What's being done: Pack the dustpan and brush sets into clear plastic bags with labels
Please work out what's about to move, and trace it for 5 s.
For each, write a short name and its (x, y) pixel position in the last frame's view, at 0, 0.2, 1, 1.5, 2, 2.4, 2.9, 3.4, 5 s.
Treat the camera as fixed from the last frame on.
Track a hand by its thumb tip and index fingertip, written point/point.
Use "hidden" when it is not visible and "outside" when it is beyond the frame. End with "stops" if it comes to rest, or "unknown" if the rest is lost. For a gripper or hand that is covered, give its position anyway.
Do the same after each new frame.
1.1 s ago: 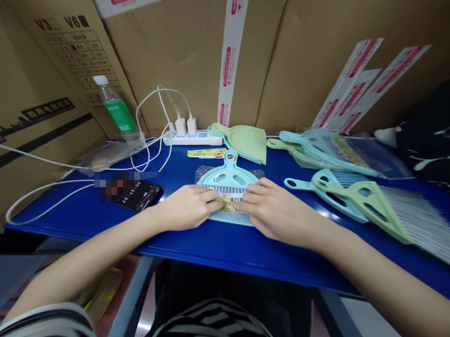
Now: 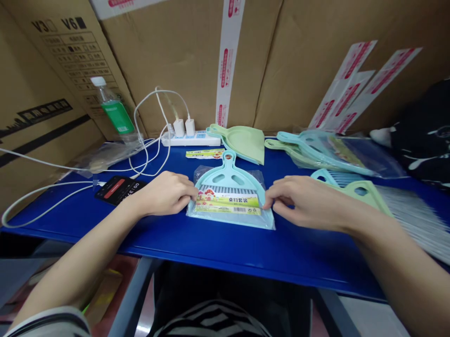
left hand: (188, 194)/(192, 206) (190, 196)/(191, 204) (193, 198)/(193, 195) (196, 199)/(194, 193) (194, 199)/(192, 194) (196, 199)/(189, 201) (197, 194)/(189, 197) (206, 201)/(199, 203) (207, 205)/(216, 203)
right hand: (276, 202)/(268, 214) (264, 201)/(274, 211) (266, 201)/(264, 197) (266, 204)/(267, 202) (266, 204)/(267, 203) (264, 201)/(270, 203) (255, 198)/(265, 198) (256, 180)/(254, 164) unknown

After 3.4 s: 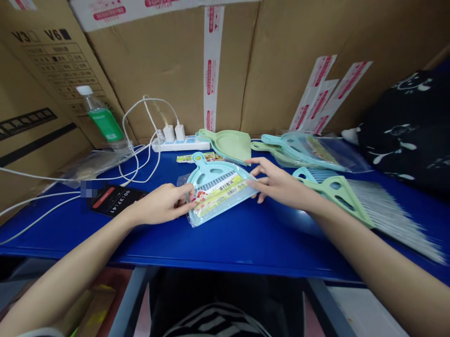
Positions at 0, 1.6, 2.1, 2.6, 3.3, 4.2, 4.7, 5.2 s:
bagged blue dustpan and brush set with label: (217, 186) hidden (305, 145) (302, 142) (301, 142) (307, 144) stops
left hand: (197, 204)/(190, 207) (198, 208)/(207, 206) stops

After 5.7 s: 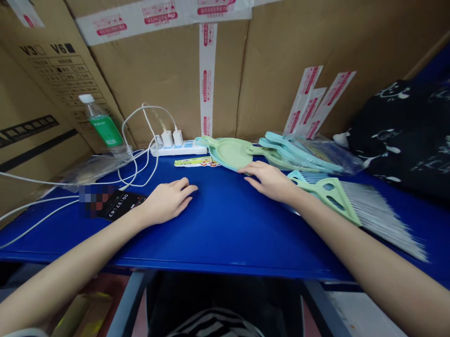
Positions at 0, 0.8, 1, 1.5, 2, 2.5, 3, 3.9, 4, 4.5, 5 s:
green dustpan: (231, 153) (239, 154) (238, 155) (237, 154) (234, 158) (233, 170) (222, 184) (224, 212) (224, 213) (225, 232) (221, 227)
green brush with grey bristles: (346, 201) (346, 201) (346, 201) (346, 201) (346, 201) (346, 201) (346, 201) (269, 203) (259, 201) (220, 201) (229, 218)
left hand: (189, 197)/(195, 191) (198, 172)/(211, 161) (198, 171)/(211, 161) (205, 164)/(210, 156) (196, 169)/(199, 173) (205, 180)/(204, 172) (201, 197)/(199, 205) (211, 226)/(210, 232) (213, 230)/(210, 234) (213, 234)/(221, 236) (220, 231)/(227, 220)
right hand: (244, 177)/(233, 176) (252, 177)/(239, 178) (249, 176)/(238, 172) (249, 173)/(244, 174) (247, 176)/(240, 178) (239, 196)/(240, 201) (269, 184)/(271, 179) (232, 187)/(222, 186) (224, 192)/(215, 190) (186, 205)/(185, 202) (212, 180)/(205, 181)

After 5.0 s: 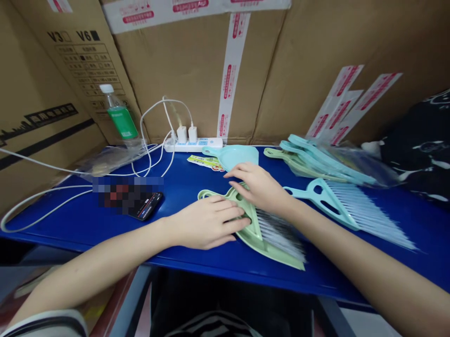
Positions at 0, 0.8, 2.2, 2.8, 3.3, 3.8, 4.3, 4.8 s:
green brush with grey bristles: (255, 223) (253, 213) (257, 222) (255, 219) (256, 219) (256, 222) (253, 221) (253, 225)
left hand: (240, 235)/(247, 224) (232, 212)/(233, 206) (227, 207)/(225, 213) (225, 203)/(223, 209) (225, 204)/(225, 210) (227, 207)/(226, 212) (223, 205)/(224, 210) (224, 202)/(221, 209)
right hand: (230, 180)/(222, 180) (246, 174)/(246, 175) (250, 177)/(248, 182) (251, 171)/(247, 176) (250, 172)/(246, 175) (250, 174)/(245, 176) (253, 170)/(247, 172) (228, 202)/(229, 195)

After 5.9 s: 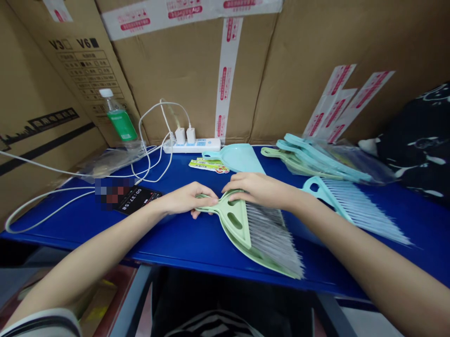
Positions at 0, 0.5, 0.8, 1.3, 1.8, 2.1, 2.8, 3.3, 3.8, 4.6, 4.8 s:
left hand: (223, 205)/(218, 210) (224, 203)/(218, 211) (225, 205)/(219, 211) (225, 211)/(215, 217) (225, 213)/(213, 219) stops
right hand: (225, 199)/(222, 198) (226, 195)/(222, 197) (226, 198)/(220, 197) (223, 201)/(220, 198) (225, 189)/(219, 182) stops

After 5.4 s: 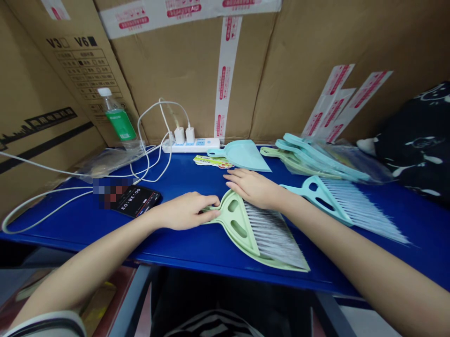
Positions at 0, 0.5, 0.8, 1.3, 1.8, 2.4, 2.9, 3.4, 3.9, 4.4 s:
right hand: (225, 185)/(221, 178) (225, 186)/(221, 180) (226, 180)/(226, 174) (230, 179)/(230, 176) (232, 179)/(233, 182) stops

